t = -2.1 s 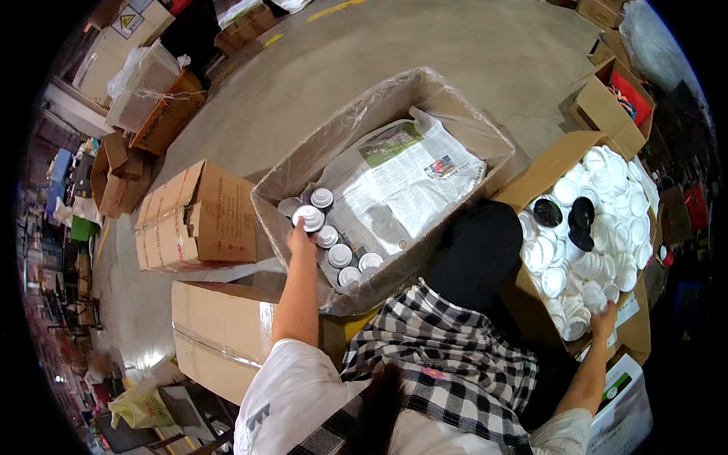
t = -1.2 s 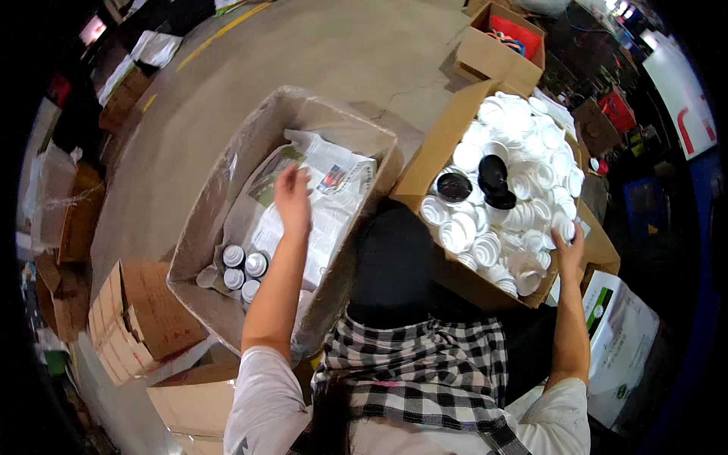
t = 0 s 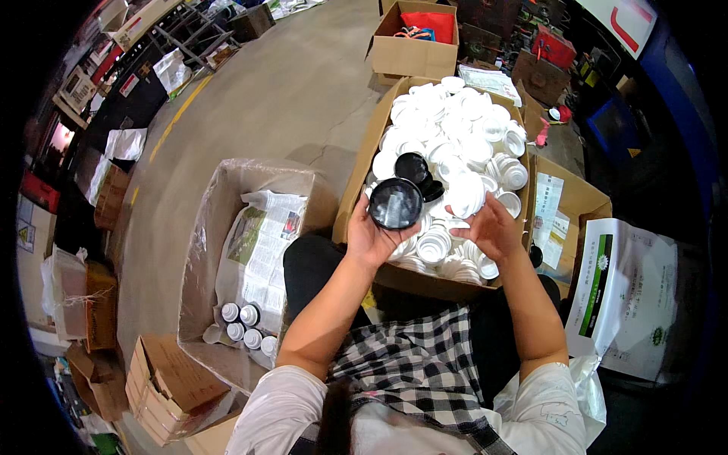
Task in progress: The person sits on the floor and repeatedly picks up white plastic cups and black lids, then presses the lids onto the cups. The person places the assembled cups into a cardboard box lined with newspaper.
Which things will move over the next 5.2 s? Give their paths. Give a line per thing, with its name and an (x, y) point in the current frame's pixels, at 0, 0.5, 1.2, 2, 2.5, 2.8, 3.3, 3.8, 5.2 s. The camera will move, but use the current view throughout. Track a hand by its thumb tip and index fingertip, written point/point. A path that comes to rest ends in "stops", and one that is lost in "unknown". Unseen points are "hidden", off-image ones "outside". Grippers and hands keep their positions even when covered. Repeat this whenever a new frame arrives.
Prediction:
white plastic cup: (465, 196) (445, 215) (426, 221) (442, 238) (231, 219) (267, 319) (271, 324) (265, 325) (265, 317)
black lid: (395, 204) (413, 222) (411, 221) (433, 227) (247, 241) (277, 329) (285, 331) hidden hidden
black lid: (430, 190) (430, 190) (430, 190) (430, 190) (430, 190) (432, 191) (443, 187) (469, 197) (370, 279)
left hand: (366, 193)/(395, 187) (395, 215)/(425, 202) (402, 222)/(421, 200) (445, 253)/(432, 219) (232, 235)/(227, 228) (258, 319)/(264, 320) (270, 324)/(272, 330) (279, 331)/(271, 326) (357, 288)/(367, 267)
right hand: (491, 191)/(465, 184) (440, 240)/(463, 201) (426, 250)/(449, 208) (471, 202)/(449, 213) (459, 198)/(471, 182) (437, 210)/(451, 182) (442, 206)/(455, 181) (472, 222)/(482, 197) (415, 315)/(428, 260)

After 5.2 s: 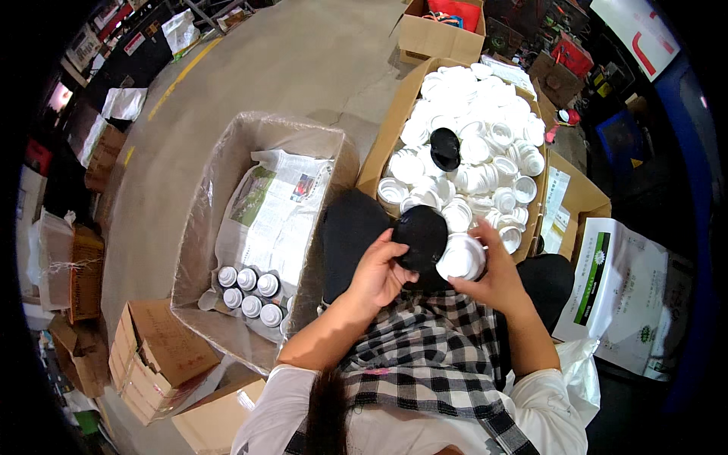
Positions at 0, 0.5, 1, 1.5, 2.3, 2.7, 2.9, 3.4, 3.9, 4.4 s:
white plastic cup: (461, 258) (486, 250) (479, 266) (463, 267) (457, 265) (462, 277) (457, 276) (213, 239) (291, 285) (301, 285)
black lid: (419, 237) (446, 262) (466, 275) (466, 262) (469, 257) (475, 269) (465, 269) (194, 245) hidden hidden
left hand: (404, 246)/(412, 226) (415, 267)/(414, 233) (424, 263)/(446, 239) (435, 273)/(441, 240) (451, 279)/(439, 243) (463, 292)/(451, 257) (462, 287)/(451, 255) (219, 248)/(202, 241) (286, 284)/(285, 284) (292, 288)/(290, 292)
right hand: (459, 277)/(477, 223) (519, 245)/(486, 233) (486, 282)/(501, 249) (460, 287)/(492, 259) (500, 264)/(480, 246) (493, 252)/(471, 251) (482, 251)/(465, 252) (498, 240)/(481, 235) (461, 243)/(451, 248) (451, 249)/(444, 253)

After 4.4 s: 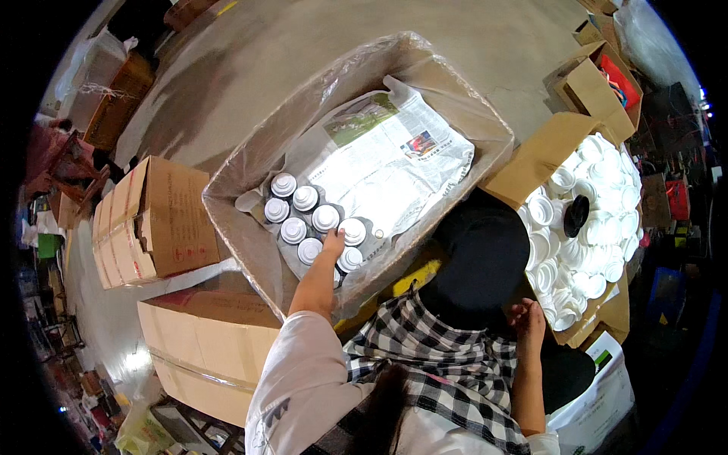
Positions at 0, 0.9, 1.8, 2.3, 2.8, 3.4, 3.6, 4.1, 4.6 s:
white plastic cup: (353, 231) (359, 221) (361, 247) stops
white cup with black lid: (349, 259) (338, 240) (330, 244) stops
left hand: (343, 229)/(337, 230) (349, 239)/(338, 223) (355, 260)/(352, 238) (337, 230)/(328, 224) (336, 216)/(324, 204) (304, 185)/(277, 183) (311, 192)/(289, 176) (287, 211)/(273, 197) (279, 210)/(265, 204)
right hand: (536, 304)/(524, 301) (538, 309)/(528, 307) (542, 309)/(535, 307) (546, 307)/(539, 307) (543, 302)/(536, 303) (541, 307)/(536, 309) (538, 302)/(533, 302) stops

